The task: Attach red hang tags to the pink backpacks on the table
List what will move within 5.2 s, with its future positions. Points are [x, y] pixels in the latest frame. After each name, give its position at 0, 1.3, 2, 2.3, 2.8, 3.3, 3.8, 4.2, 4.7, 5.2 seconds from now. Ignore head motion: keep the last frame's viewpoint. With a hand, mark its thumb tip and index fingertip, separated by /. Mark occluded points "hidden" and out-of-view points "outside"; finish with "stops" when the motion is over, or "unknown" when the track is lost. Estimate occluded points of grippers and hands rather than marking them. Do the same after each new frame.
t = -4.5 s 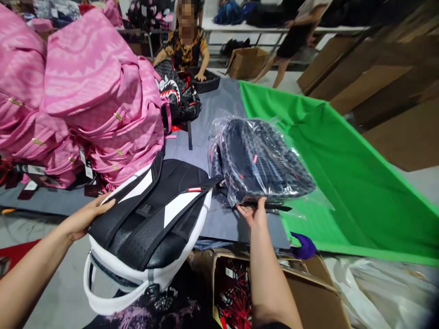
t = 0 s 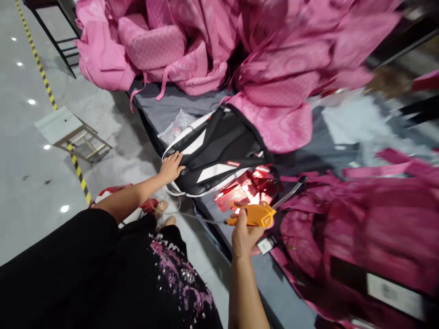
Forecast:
white and black shark backpack: [211, 154] [190, 159] [190, 159] [190, 159] [190, 159] [213, 155] [209, 157] [213, 158] [208, 151] [210, 153]
yellow air blow gun: [255, 217] hidden [202, 239] [201, 238] [197, 235] [248, 202] [260, 151] [234, 153] [286, 165] [310, 183]
red plastic stool with padded seat: [120, 203] [105, 203] hidden hidden [101, 198] stops
left hand: [183, 164]/[182, 151] [137, 204]/[131, 204] unknown

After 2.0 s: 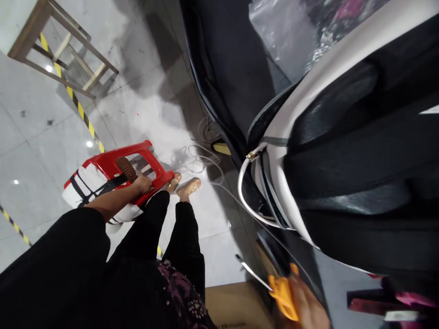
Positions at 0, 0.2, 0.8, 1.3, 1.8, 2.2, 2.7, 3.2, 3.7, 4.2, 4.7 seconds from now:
white and black shark backpack: [353, 151] [353, 151] [353, 151] outside [386, 121] [385, 123] [384, 97] [407, 106] [438, 93] outside outside
yellow air blow gun: [283, 297] [298, 323] outside hidden hidden hidden hidden hidden outside [345, 302] [354, 275]

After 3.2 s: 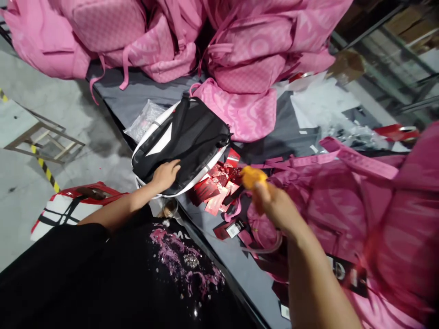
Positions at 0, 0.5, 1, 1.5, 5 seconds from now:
white and black shark backpack: [180, 148] [183, 145] [188, 145] [188, 142] [192, 165]
yellow air blow gun: [252, 177] [185, 222] [171, 207] [164, 194] [196, 211]
left hand: [179, 166]/[181, 163] [140, 148]/[143, 148] [147, 139]/[148, 149] [148, 138]/[151, 149] [143, 200]/[145, 199]
right hand: [248, 180]/[246, 197] [184, 227]/[186, 228] [166, 210]/[172, 214] [160, 197]/[166, 196] [198, 203]/[193, 202]

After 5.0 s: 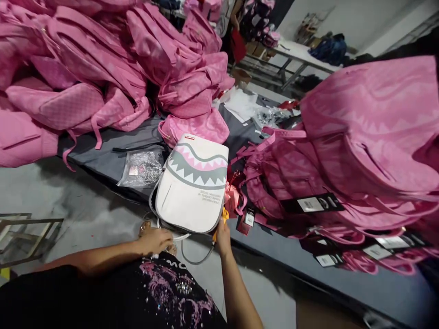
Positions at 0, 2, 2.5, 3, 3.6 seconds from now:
white and black shark backpack: [193, 186] [198, 165] [204, 163] stops
yellow air blow gun: [222, 222] hidden [208, 204] [200, 199] [197, 198]
left hand: [174, 238]/[175, 237] [211, 145]/[200, 150] [219, 148]/[207, 151] [220, 149]/[210, 151] [219, 153]/[209, 153]

